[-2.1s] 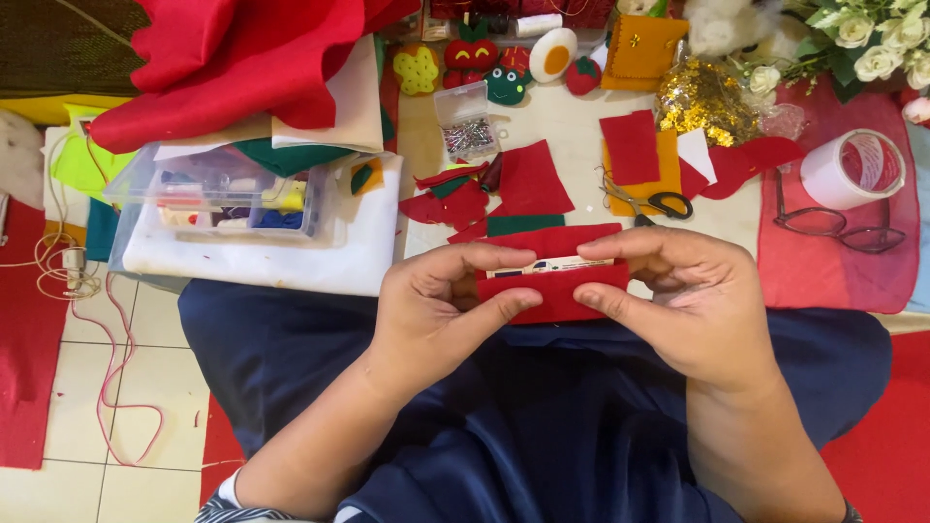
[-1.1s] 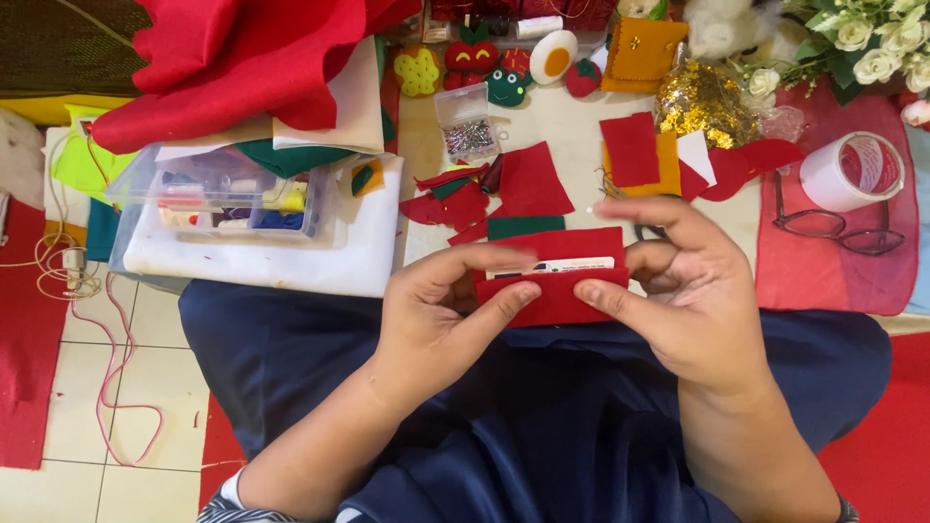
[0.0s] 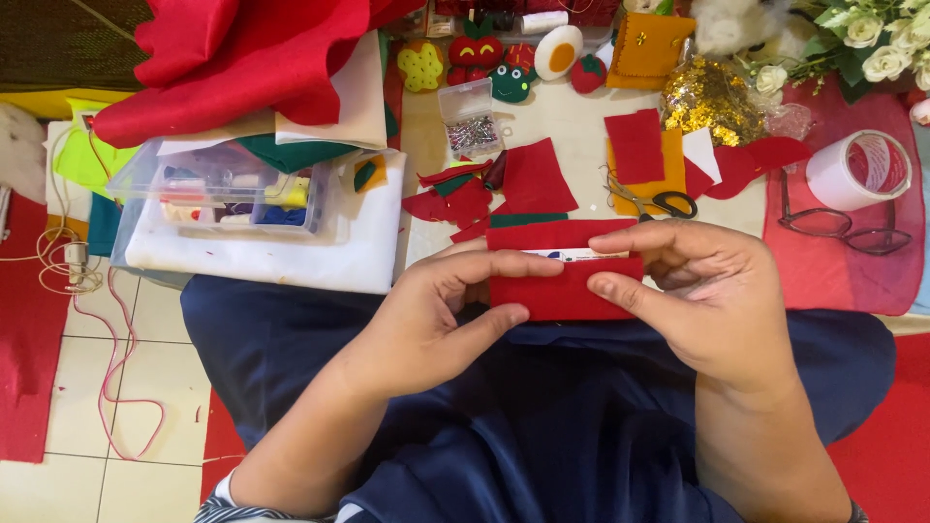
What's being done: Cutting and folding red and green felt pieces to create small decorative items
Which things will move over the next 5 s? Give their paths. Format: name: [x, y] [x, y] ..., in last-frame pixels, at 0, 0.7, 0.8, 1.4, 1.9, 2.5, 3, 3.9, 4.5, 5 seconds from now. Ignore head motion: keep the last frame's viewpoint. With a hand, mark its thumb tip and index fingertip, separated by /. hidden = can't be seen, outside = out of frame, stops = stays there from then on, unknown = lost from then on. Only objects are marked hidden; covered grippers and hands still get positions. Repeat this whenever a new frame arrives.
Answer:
folded red felt with a white card inside: [564, 273] [566, 275] [567, 275] [561, 279] [558, 274] [556, 277] [542, 320] [538, 290] [555, 279] [556, 280]
left hand: [524, 308]/[554, 266] [526, 295]/[555, 251] [526, 295]/[550, 246] [544, 309]/[550, 244] [540, 297]/[550, 257] [536, 297]/[555, 268] [516, 345]/[556, 351] [530, 324]/[569, 284] [540, 312]/[585, 273] [540, 320]/[588, 282]
right hand: [589, 283]/[599, 243] [592, 290]/[603, 249] [595, 290]/[604, 246] [590, 291]/[603, 235] [583, 296]/[603, 245] [584, 298]/[599, 252] [574, 331]/[567, 283] [615, 268]/[670, 196] [614, 272]/[666, 203] [640, 258]/[693, 199]

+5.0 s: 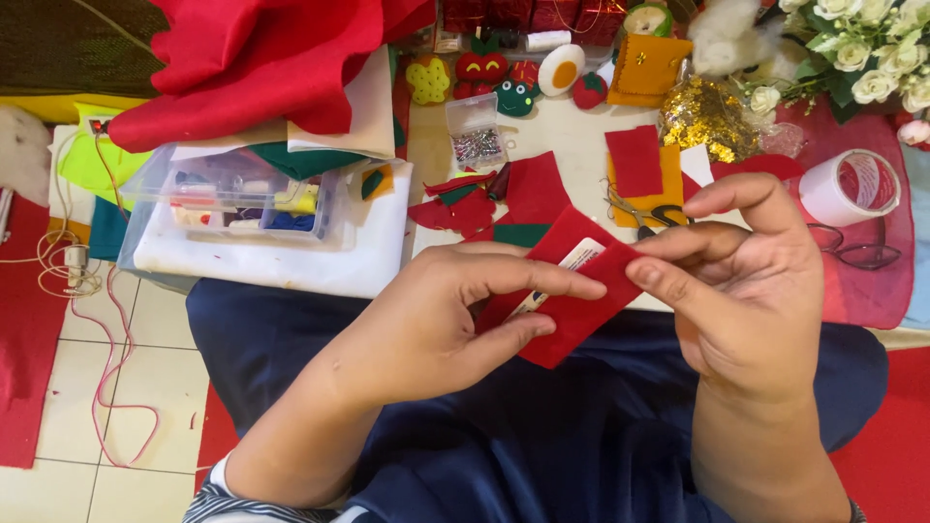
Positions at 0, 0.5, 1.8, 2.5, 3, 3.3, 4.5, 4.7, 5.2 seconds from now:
folded red felt with a white card inside: [564, 286] [576, 303] [588, 287] [588, 286] [578, 280] [582, 285] [567, 288] stops
left hand: [549, 323]/[597, 287] [554, 331]/[600, 298] [564, 334]/[579, 265] [569, 326]/[567, 267] [559, 313]/[568, 257] [558, 311]/[567, 263] [565, 320]/[590, 252] [561, 320]/[582, 252] [563, 323]/[583, 247]
right hand: [644, 266]/[695, 211] [643, 277]/[705, 225] [586, 327]/[645, 239] [577, 357]/[644, 236] [597, 316]/[634, 233] [600, 319]/[632, 234] [566, 364]/[614, 233] [590, 350]/[610, 249] [589, 358]/[616, 241]

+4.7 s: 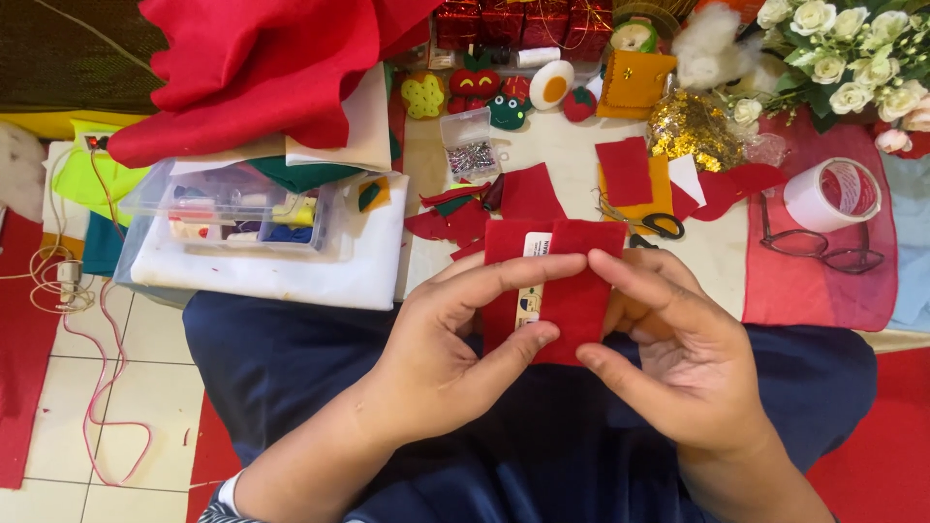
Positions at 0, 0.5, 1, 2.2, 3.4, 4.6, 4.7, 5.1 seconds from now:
folded red felt with a white card inside: [552, 293] [554, 295] [555, 302] [580, 371] [581, 400] [578, 393] [577, 393] [570, 381]
black-handled scissors: [638, 222] [638, 222] [638, 222] [639, 240] [702, 417] [677, 403] [677, 401] [850, 343]
left hand: [554, 326]/[573, 261] [556, 329]/[574, 255] [552, 336]/[581, 268] [548, 396]/[605, 376] [560, 419]/[625, 419] [556, 420]/[618, 416] [553, 419]/[616, 415] [541, 413]/[604, 388]
right hand: [583, 356]/[601, 257] [583, 363]/[606, 249] [578, 371]/[613, 254] [650, 269]/[667, 243] [679, 478]/[769, 423] [667, 450]/[751, 417] [671, 438]/[747, 420] [773, 433]/[770, 297]

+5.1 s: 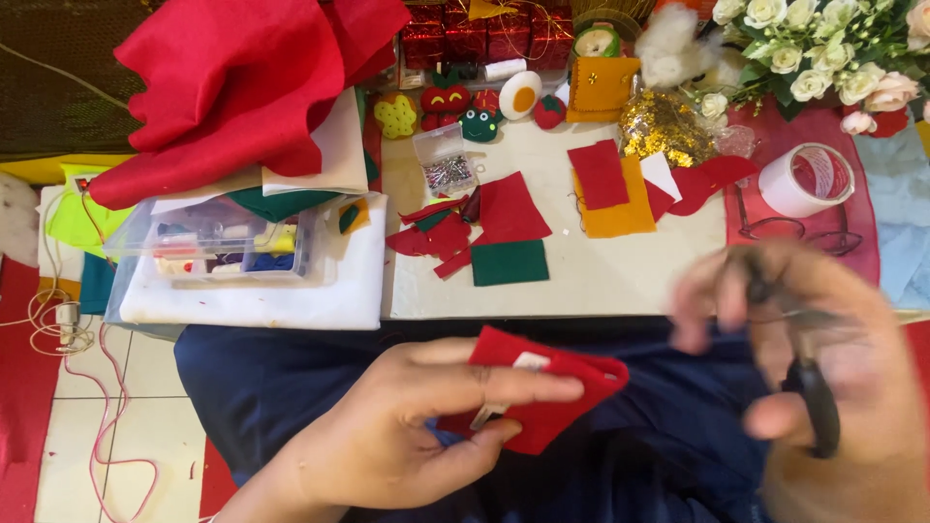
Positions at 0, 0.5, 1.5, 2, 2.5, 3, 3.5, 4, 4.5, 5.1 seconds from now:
folded red felt with a white card inside: [538, 386] [527, 381] [569, 310] [567, 305] [572, 295] [576, 357] [568, 332] [566, 259] [541, 273] [550, 289]
black-handled scissors: [796, 328] [783, 317] [664, 430] [675, 430] [733, 313] [781, 301] [785, 292] [745, 320] [735, 306] [782, 329]
left hand: [513, 420]/[569, 391] [515, 409]/[569, 371] [561, 358]/[605, 246] [564, 353]/[606, 237] [572, 355]/[615, 256] [538, 413]/[650, 359] [537, 371]/[553, 220] [574, 405]/[552, 312] [527, 312]/[529, 259] [533, 330]/[536, 266]
right hand: [738, 422]/[725, 288] [611, 359]/[639, 324] outside/[743, 449] outside/[760, 442] [594, 390]/[660, 263] [638, 376]/[710, 272] [629, 346]/[712, 268] [603, 310]/[692, 272] [594, 311]/[677, 273] [620, 321]/[685, 275]

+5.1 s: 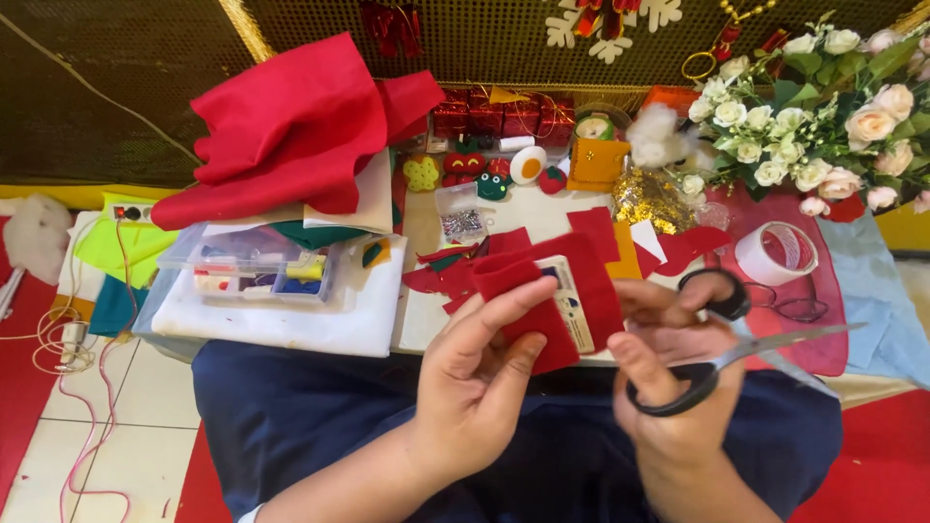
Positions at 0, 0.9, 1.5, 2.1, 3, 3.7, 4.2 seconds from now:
folded red felt with a white card inside: [552, 301] [555, 309] [520, 264] [532, 274] [527, 273] [535, 279] [541, 285]
black-handled scissors: [738, 349] [687, 323] [613, 363] [596, 377] stops
left hand: [537, 334]/[542, 281] [547, 335]/[562, 280] [508, 298]/[520, 236] [513, 309]/[536, 245] [510, 308]/[529, 245] [518, 313]/[542, 253] [520, 319]/[544, 259]
right hand: [609, 339]/[662, 305] [588, 328]/[652, 303] [571, 410]/[579, 360] [554, 410]/[576, 398] [552, 407]/[578, 401] [557, 406]/[578, 401] [563, 407]/[570, 389]

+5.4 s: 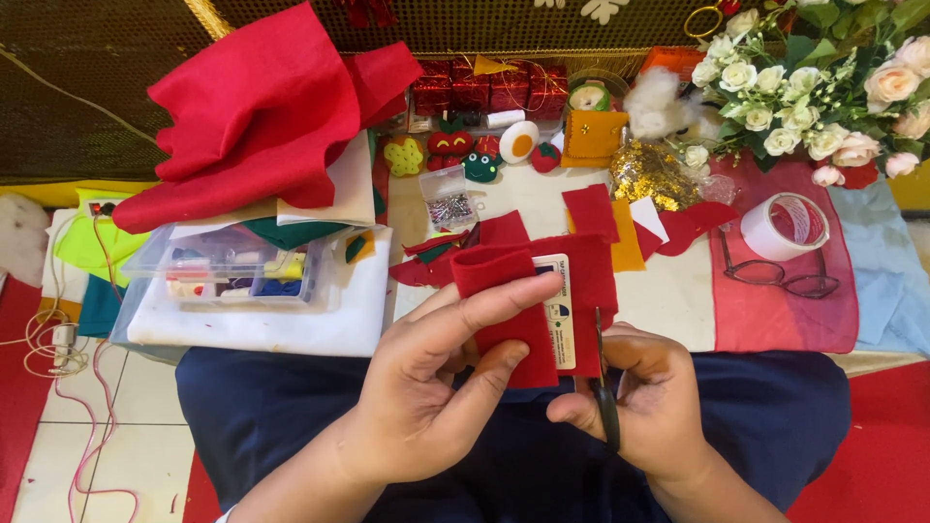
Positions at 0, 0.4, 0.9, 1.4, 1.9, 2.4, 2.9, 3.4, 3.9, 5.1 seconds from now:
folded red felt with a white card inside: [535, 309] [541, 316] [547, 319] [544, 317] [551, 323] [555, 329] [555, 330] [557, 329] [552, 324] [528, 301]
black-handled scissors: [602, 366] [607, 365] [612, 359] [611, 352] [614, 342] [620, 339] [621, 335] [623, 327] [619, 323] [684, 267]
left hand: [515, 345]/[544, 283] [521, 349]/[552, 287] [526, 351]/[562, 291] [523, 349]/[557, 287] [531, 350]/[566, 294] [533, 359]/[568, 297] [534, 359]/[571, 298] [539, 358]/[577, 300] [535, 351]/[569, 295] [518, 328]/[537, 262]
right hand: [557, 411]/[568, 391] [562, 413]/[564, 371] [565, 412]/[560, 354] [563, 397]/[558, 345] [563, 391]/[562, 335] [568, 394]/[570, 327] [570, 386]/[568, 325] [573, 379]/[573, 321] [566, 373]/[574, 323] [579, 293]/[627, 261]

